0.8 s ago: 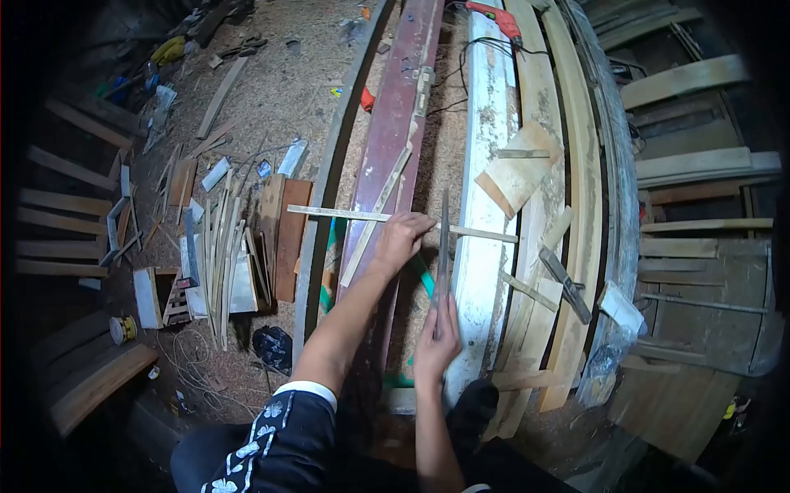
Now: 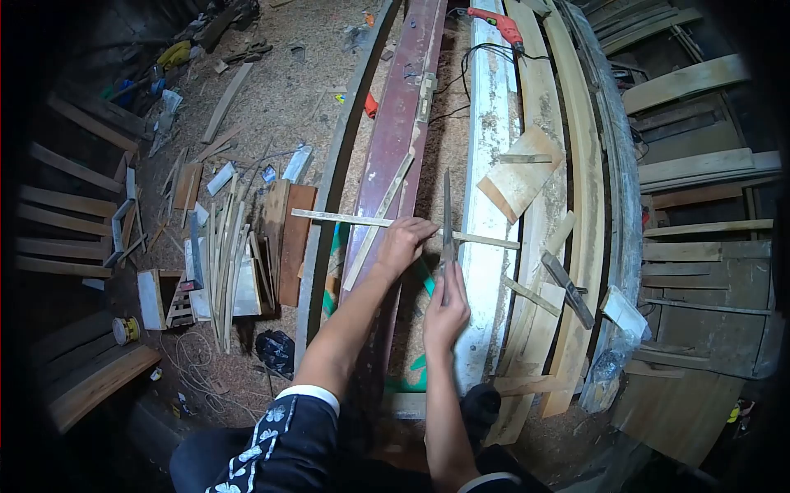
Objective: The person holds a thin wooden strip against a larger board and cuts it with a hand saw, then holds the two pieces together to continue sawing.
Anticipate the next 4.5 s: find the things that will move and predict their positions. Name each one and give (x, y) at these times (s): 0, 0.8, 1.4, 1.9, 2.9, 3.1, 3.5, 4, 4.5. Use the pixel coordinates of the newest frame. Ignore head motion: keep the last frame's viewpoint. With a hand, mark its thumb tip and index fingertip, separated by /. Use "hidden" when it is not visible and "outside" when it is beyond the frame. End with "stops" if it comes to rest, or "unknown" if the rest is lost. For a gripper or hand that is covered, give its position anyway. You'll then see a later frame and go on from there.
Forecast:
narrow hand saw: (448, 234) (447, 269) (452, 245) (443, 246) (442, 248) (443, 268) (442, 246) (442, 277) (443, 260)
left hand: (418, 242)/(435, 225) (420, 241)/(435, 224) (423, 254)/(442, 236) (427, 249)/(433, 233) (424, 229)/(421, 205) stops
right hand: (441, 290)/(450, 272) (444, 319)/(454, 301) (449, 286)/(456, 269) (438, 290)/(445, 272) (440, 298)/(447, 279) (440, 320)/(447, 302) (442, 292)/(447, 275) (440, 330)/(445, 309) (443, 304)/(448, 282)

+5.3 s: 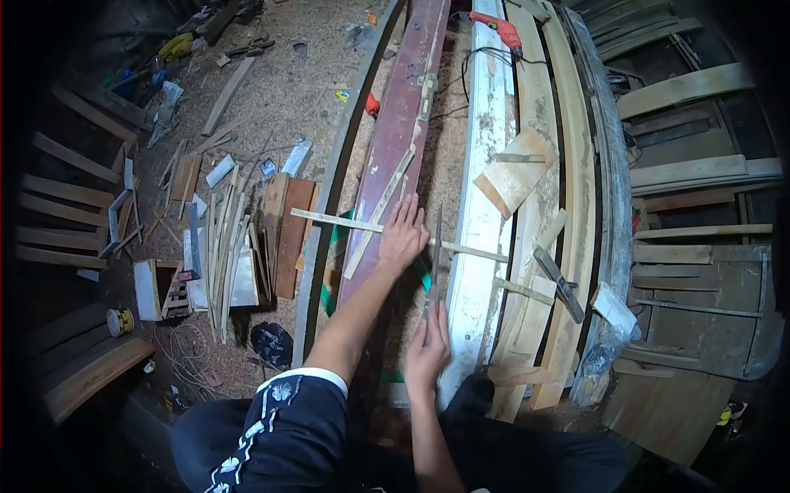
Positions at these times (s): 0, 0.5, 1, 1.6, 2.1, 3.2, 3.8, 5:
narrow hand saw: (436, 269) (441, 250) (442, 261) (441, 269) (442, 248) (438, 270) (439, 261) (442, 244)
left hand: (423, 228)/(419, 209) (422, 221)/(417, 200) (422, 223)/(416, 201) (422, 224)/(416, 205) (423, 224)/(416, 204) (422, 227)/(417, 204) (412, 222)/(402, 195) (410, 223)/(402, 196)
right hand: (425, 319)/(434, 299) (439, 296)/(444, 276) (439, 313)/(445, 293) (439, 320)/(445, 299) (438, 291)/(444, 267) (432, 323)/(436, 304) (433, 308)/(439, 290) (438, 293)/(446, 274)

